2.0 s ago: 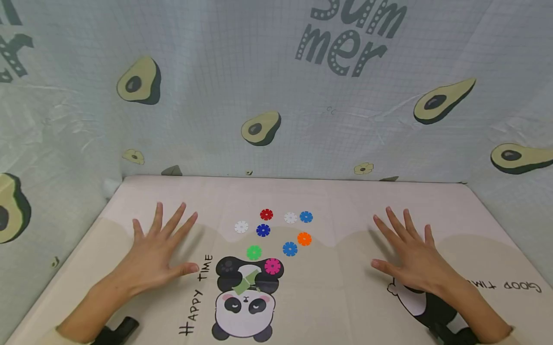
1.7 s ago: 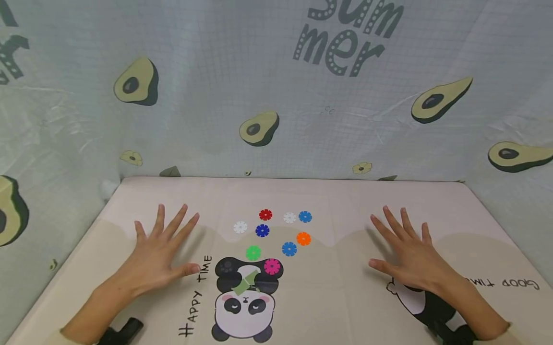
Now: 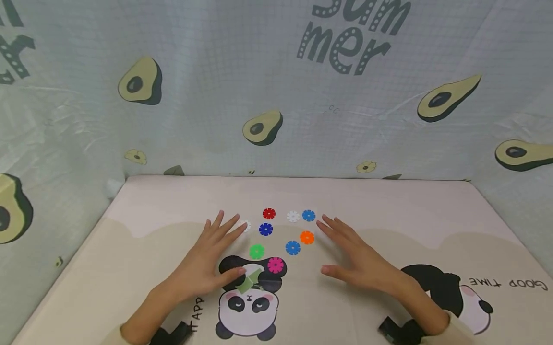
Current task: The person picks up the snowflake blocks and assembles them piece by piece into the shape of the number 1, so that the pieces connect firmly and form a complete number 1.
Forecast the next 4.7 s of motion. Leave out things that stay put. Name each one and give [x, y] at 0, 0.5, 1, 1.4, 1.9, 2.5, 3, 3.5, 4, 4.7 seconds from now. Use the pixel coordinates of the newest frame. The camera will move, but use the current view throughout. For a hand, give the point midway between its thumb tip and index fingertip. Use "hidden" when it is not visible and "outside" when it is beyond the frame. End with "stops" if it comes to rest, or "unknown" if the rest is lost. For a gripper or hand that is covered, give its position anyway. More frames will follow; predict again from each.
pink snowflake block: [276, 265] [276, 265] [276, 265] [276, 265] [276, 265] [277, 268] [277, 269] [275, 259] [277, 251] [281, 254]
left hand: [243, 247] [257, 253] [270, 260] [275, 264] [275, 265] [275, 268] [275, 267] [274, 258] [277, 254] [279, 255]
right hand: [316, 246] [296, 247] [288, 248] [288, 248] [290, 251] [290, 251] [288, 249] stops

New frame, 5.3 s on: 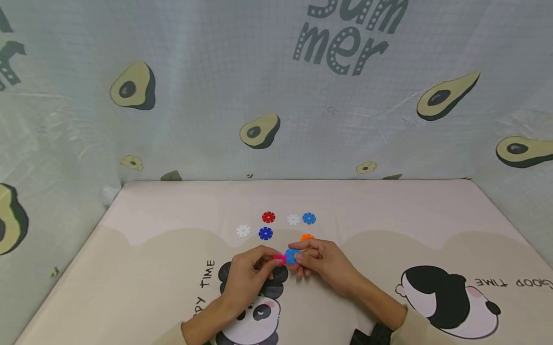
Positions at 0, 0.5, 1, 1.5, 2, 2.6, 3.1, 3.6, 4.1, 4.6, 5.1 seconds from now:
left hand: [278, 259] [279, 264] [279, 269] [280, 272] [279, 270] [280, 262] [284, 264] stops
right hand: [289, 253] [289, 257] [290, 260] [288, 264] [288, 262] [289, 256] [289, 255] [289, 258] [304, 239] [305, 238] [303, 242]

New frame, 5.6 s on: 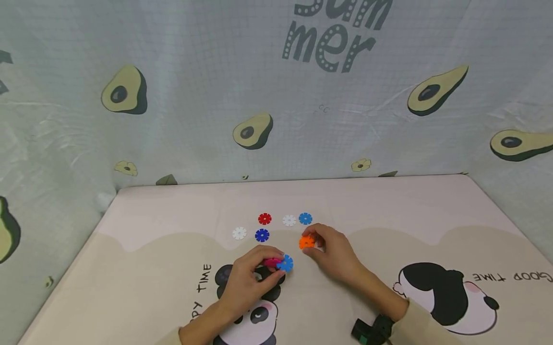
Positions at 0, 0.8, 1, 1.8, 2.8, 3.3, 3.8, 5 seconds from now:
light blue snowflake block: [285, 264] [280, 255] [279, 254] [283, 257] [282, 261] [283, 263] [282, 257] [277, 264]
orange snowflake block: [307, 242] [303, 237] [302, 239] [295, 252] [295, 257] [294, 259] [292, 254] [288, 258]
left hand: [281, 265] [277, 257] [276, 256] [278, 258] stops
right hand: [300, 244] [299, 237] [297, 239] [290, 253] [290, 261] [288, 264] [291, 255] [291, 256]

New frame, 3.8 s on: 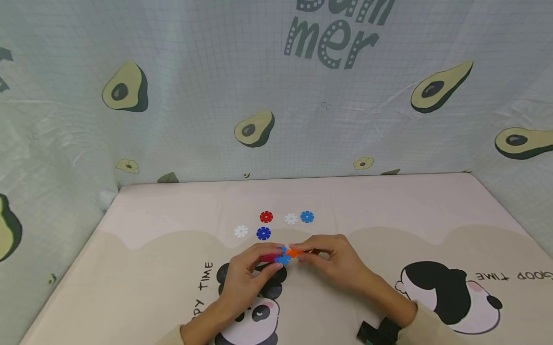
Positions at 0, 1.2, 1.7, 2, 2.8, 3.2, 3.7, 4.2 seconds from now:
right hand: [292, 254] [293, 254] [304, 232] [306, 217] [301, 214] [301, 216] [303, 212] [305, 220]

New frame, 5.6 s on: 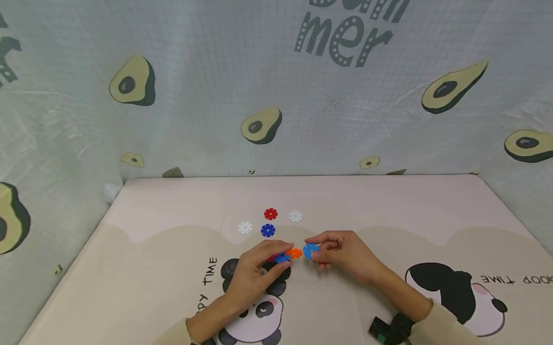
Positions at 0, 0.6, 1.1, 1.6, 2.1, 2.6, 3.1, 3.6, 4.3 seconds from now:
light blue snowflake block: [283, 259] [284, 261] [285, 264] [285, 264] [284, 263] [283, 260] [279, 261] [273, 266] [272, 270]
orange snowflake block: [295, 254] [296, 256] [297, 259] [298, 261] [297, 258] [295, 256] [291, 257] [285, 262] [284, 264]
light blue snowflake block: [311, 251] [309, 255] [310, 258] [308, 260] [308, 257] [307, 256] [303, 256] [297, 262] [297, 266]
left hand: [287, 254] [289, 258] [288, 262] [289, 264] [290, 262] [288, 259] [289, 260] [290, 265] [291, 269]
right hand: [305, 249] [303, 254] [303, 256] [301, 259] [301, 256] [304, 251] [302, 252] [298, 256] [296, 261]

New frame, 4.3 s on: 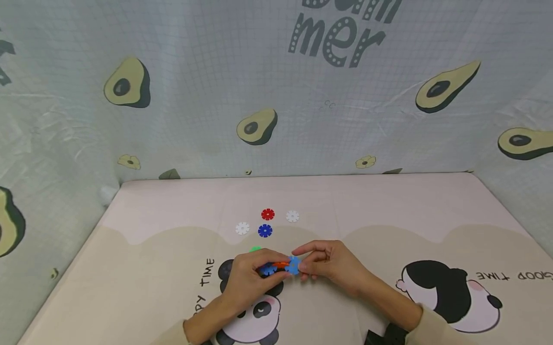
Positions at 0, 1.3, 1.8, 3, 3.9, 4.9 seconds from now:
white snowflake block: [292, 217] [292, 217] [292, 217] [294, 217] [301, 217] [308, 249]
right hand: [293, 261] [299, 251] [298, 223] [287, 216] [295, 216] [303, 247]

